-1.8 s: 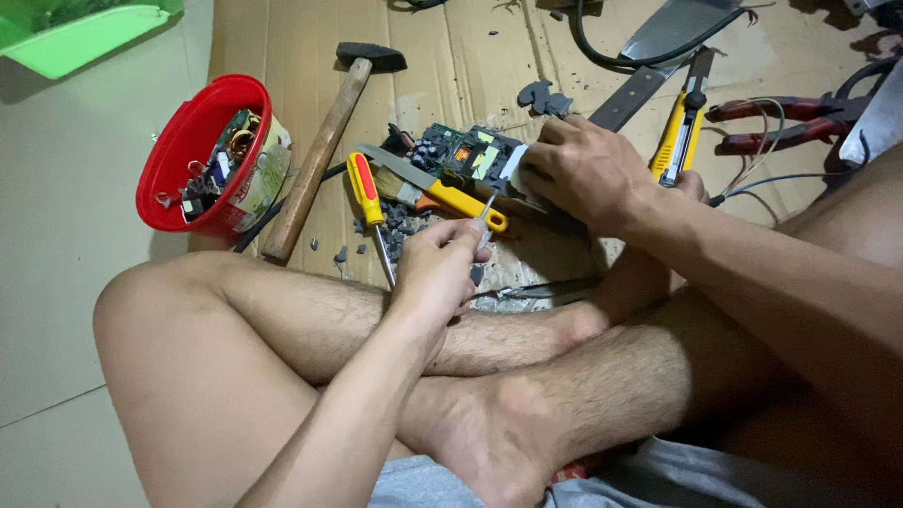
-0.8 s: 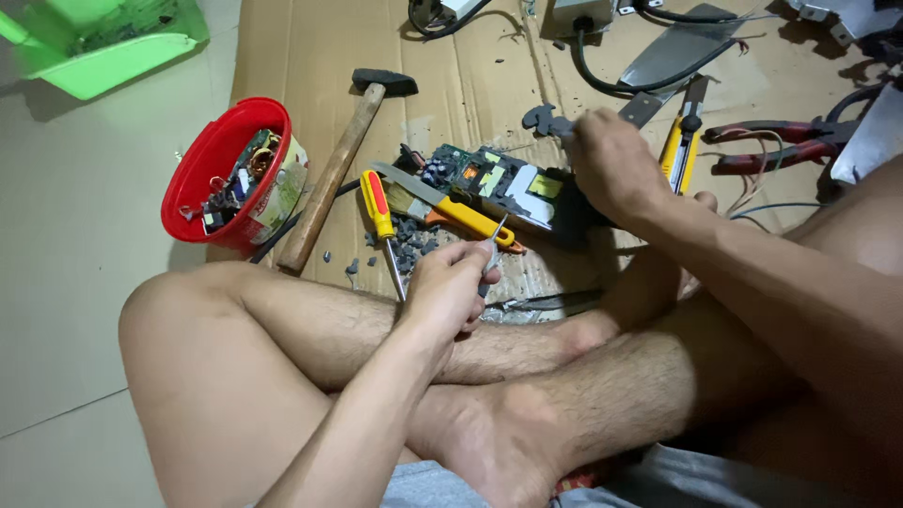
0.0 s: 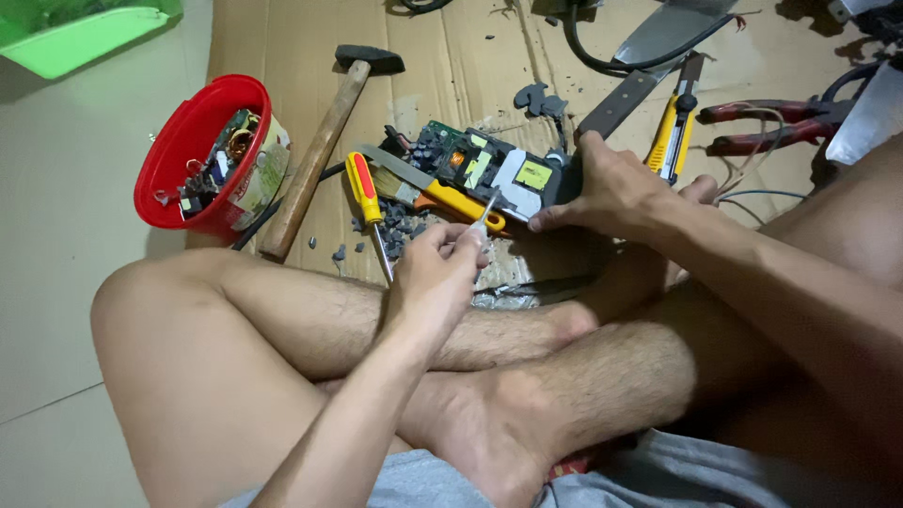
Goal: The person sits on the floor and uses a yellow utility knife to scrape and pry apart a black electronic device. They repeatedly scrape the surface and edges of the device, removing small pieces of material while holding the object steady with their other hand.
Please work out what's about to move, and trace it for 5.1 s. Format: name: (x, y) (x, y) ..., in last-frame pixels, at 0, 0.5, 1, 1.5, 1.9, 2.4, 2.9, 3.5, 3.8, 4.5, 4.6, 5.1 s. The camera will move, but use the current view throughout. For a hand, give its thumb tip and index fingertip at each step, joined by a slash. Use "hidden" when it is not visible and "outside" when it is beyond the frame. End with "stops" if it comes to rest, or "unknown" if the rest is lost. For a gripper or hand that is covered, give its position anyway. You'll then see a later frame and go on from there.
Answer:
black electronic device with exposed circuit board: (494, 167) (485, 179) (487, 169) (476, 175) (480, 175) (473, 167) (473, 171) (474, 165) (467, 167) stops
small clear-handled scraping tool: (478, 230) (488, 225) (475, 234) (463, 229) (460, 218) hidden hidden (451, 223) (423, 212) (433, 223) (434, 225) (436, 217)
left hand: (480, 237)/(478, 240) (489, 230)/(490, 220) (482, 240)/(481, 235) (465, 241)/(466, 231) (459, 229)/(457, 226) (458, 228)/(462, 229) (473, 240)/(471, 230) (457, 229)/(462, 222) (425, 211)/(428, 209) (433, 223)/(434, 221) stops
right hand: (527, 234)/(580, 170) (533, 249)/(557, 187) (532, 197)/(555, 174) (498, 241)/(548, 185) (487, 237)/(546, 191) (489, 242)/(541, 190) (492, 244)/(542, 194) (485, 230)/(542, 183) (483, 223)/(467, 185) (509, 205)/(523, 188) (536, 178)/(550, 165) (496, 234)/(542, 190)

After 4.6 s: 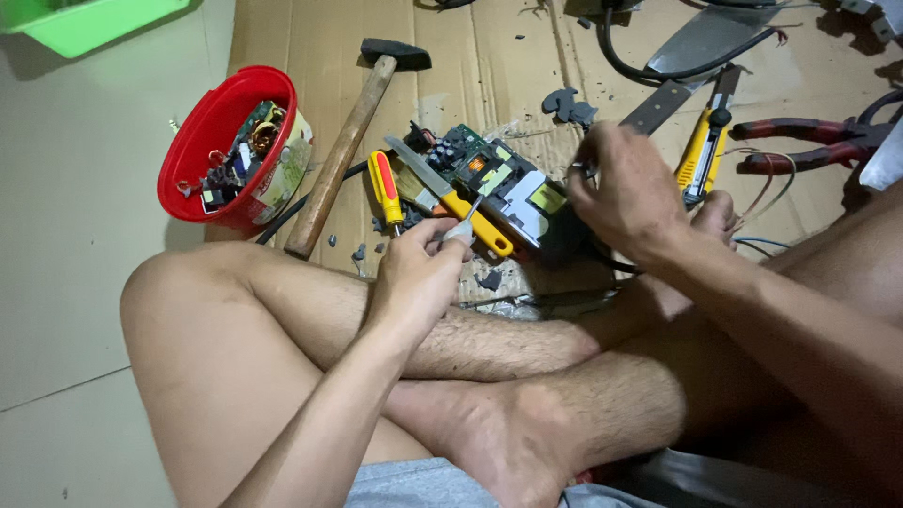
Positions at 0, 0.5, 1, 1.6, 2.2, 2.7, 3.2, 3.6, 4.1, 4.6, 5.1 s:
black electronic device with exposed circuit board: (501, 181) (499, 180) (506, 176) (500, 172) (534, 190) (502, 174) (511, 170) (500, 177) (502, 174) (510, 175) (499, 160)
small clear-handled scraping tool: (460, 231) (463, 224) (480, 198) (475, 189) hidden hidden hidden (446, 210) (478, 201) (482, 206) (486, 211)
left hand: (466, 239)/(462, 228) (464, 234)/(460, 226) (475, 190)/(474, 204) (476, 193)/(470, 205) (502, 177)/(494, 167) (478, 217)/(472, 215) (487, 185)/(473, 193) (441, 194)/(436, 202) (475, 201)/(468, 209) (497, 185)/(482, 192) (508, 206)/(504, 218)
right hand: (564, 186)/(579, 174) (519, 241)/(567, 198) (501, 248)/(562, 196) (500, 245)/(560, 197) (504, 249)/(562, 200) (505, 242)/(558, 198) (501, 240)/(561, 199) (496, 242)/(558, 201) (499, 238)/(557, 199) (497, 240)/(557, 200) (515, 258)/(563, 201)

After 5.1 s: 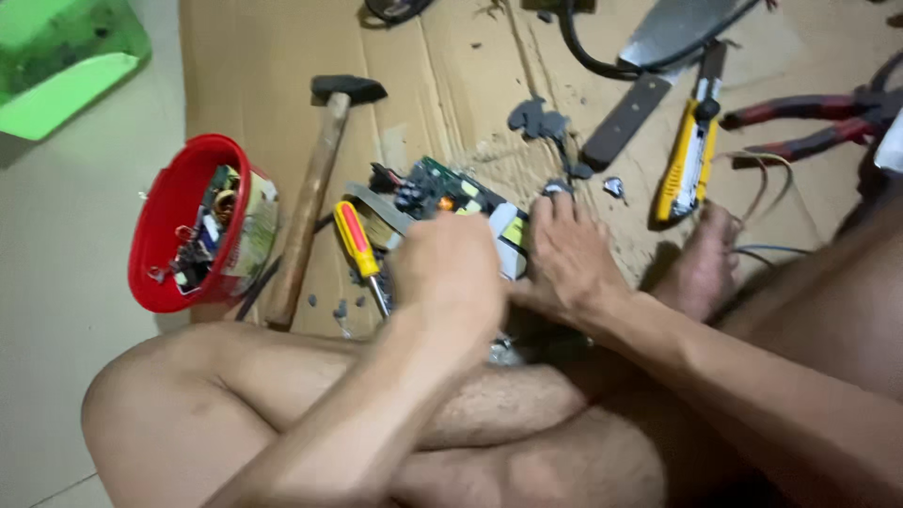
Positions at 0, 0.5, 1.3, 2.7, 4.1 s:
black electronic device with exposed circuit board: (468, 206) (471, 220) (472, 224) (467, 216) (457, 221)
left hand: (480, 264)/(479, 272) (466, 292)/(465, 294) (454, 270)/(449, 276) (440, 268)/(443, 268) (435, 288)/(445, 295)
right hand: (502, 301)/(546, 231) (478, 289)/(543, 231) (479, 287)/(543, 228) (492, 291)/(530, 232) (488, 296)/(525, 234)

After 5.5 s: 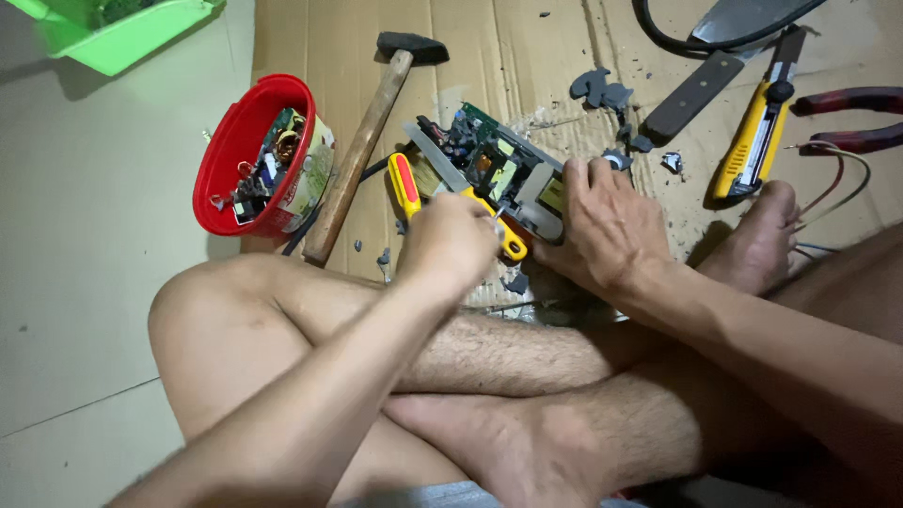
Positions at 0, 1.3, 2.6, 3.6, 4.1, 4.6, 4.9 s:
black electronic device with exposed circuit board: (508, 174) (511, 171) (535, 169) stops
small clear-handled scraping tool: (498, 226) (498, 229) (489, 228) (488, 248) (510, 250) (506, 220) (522, 208)
left hand: (485, 238)/(496, 241) (480, 236)/(497, 237) (472, 234)/(484, 221) (475, 252)/(489, 241) (492, 255)/(502, 245) (495, 233)/(499, 209) (520, 218)/(525, 210)
right hand: (533, 252)/(576, 190) (537, 229)/(580, 176) (555, 168)/(575, 172) (583, 138)/(588, 147) (556, 209)/(604, 166) (568, 227)/(613, 172) (558, 237)/(604, 177)

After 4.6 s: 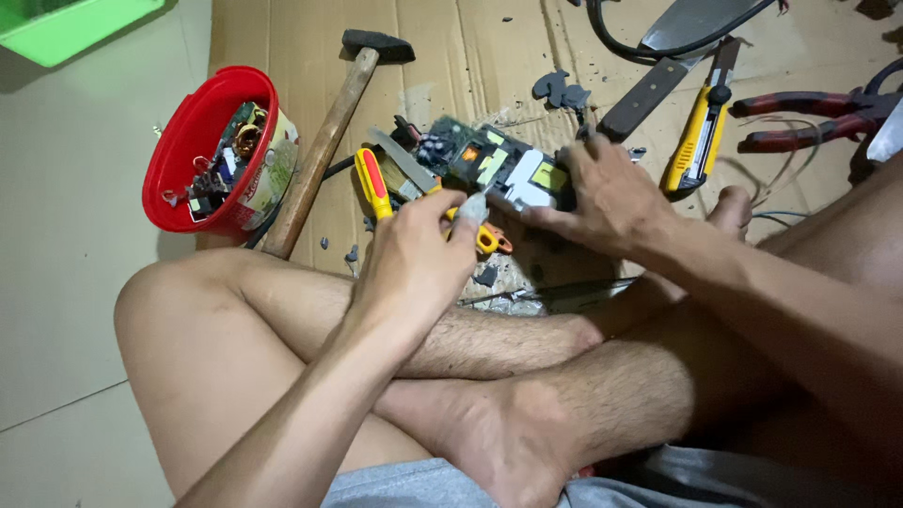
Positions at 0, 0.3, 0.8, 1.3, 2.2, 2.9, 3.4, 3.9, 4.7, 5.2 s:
black electronic device with exposed circuit board: (499, 167) (499, 170) (496, 172) (486, 183) (478, 182) (477, 182) (474, 184) (475, 172) (470, 171) (484, 169)
small clear-handled scraping tool: (473, 210) (488, 198) (474, 232) (449, 224) hidden hidden hidden hidden (446, 207) (448, 203)
left hand: (463, 222)/(465, 201) (486, 206)/(491, 201) (464, 230)/(469, 233) (472, 224)/(468, 232) (473, 249)/(470, 225) (488, 258)/(483, 230) (488, 249)/(470, 230) (498, 236)/(460, 195) (454, 206)/(464, 202) (478, 202)/(463, 198)
right hand: (532, 221)/(573, 169) (523, 231)/(565, 173) (515, 237)/(563, 177) (512, 246)/(560, 187) (478, 257)/(543, 196) (465, 241)/(540, 202) (468, 245)/(543, 201) (488, 247)/(539, 202) (468, 241)/(533, 201) (471, 240)/(535, 206)

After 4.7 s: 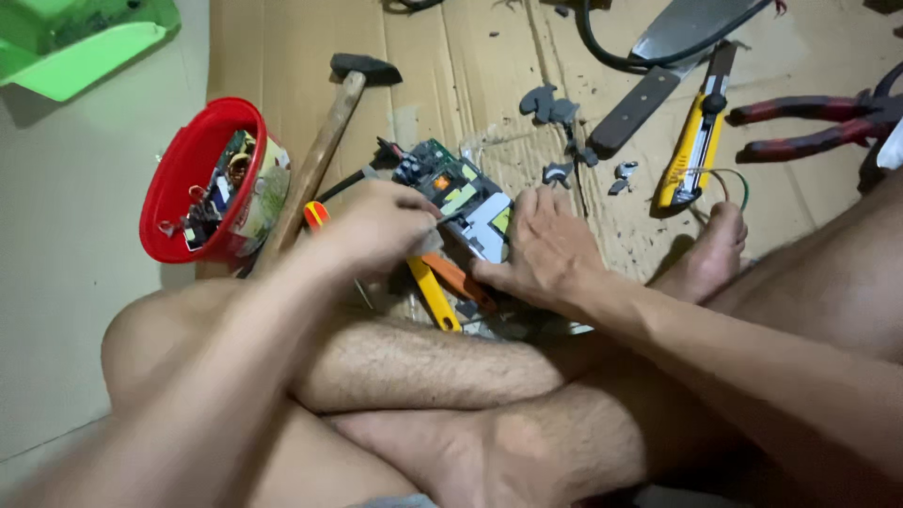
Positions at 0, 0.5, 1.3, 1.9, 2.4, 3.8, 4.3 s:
black electronic device with exposed circuit board: (457, 196) (471, 193) (470, 206) (481, 202) (479, 206) (463, 182) (461, 196)
small clear-handled scraping tool: (429, 237) (432, 232) (436, 224) (452, 221) (467, 219) (472, 229) (485, 237)
left hand: (435, 236)/(447, 230) (463, 228)/(450, 224) (449, 214)/(451, 212) (471, 196)/(485, 201) (472, 210)/(480, 208) (458, 201)/(464, 214) (474, 215)/(478, 215)

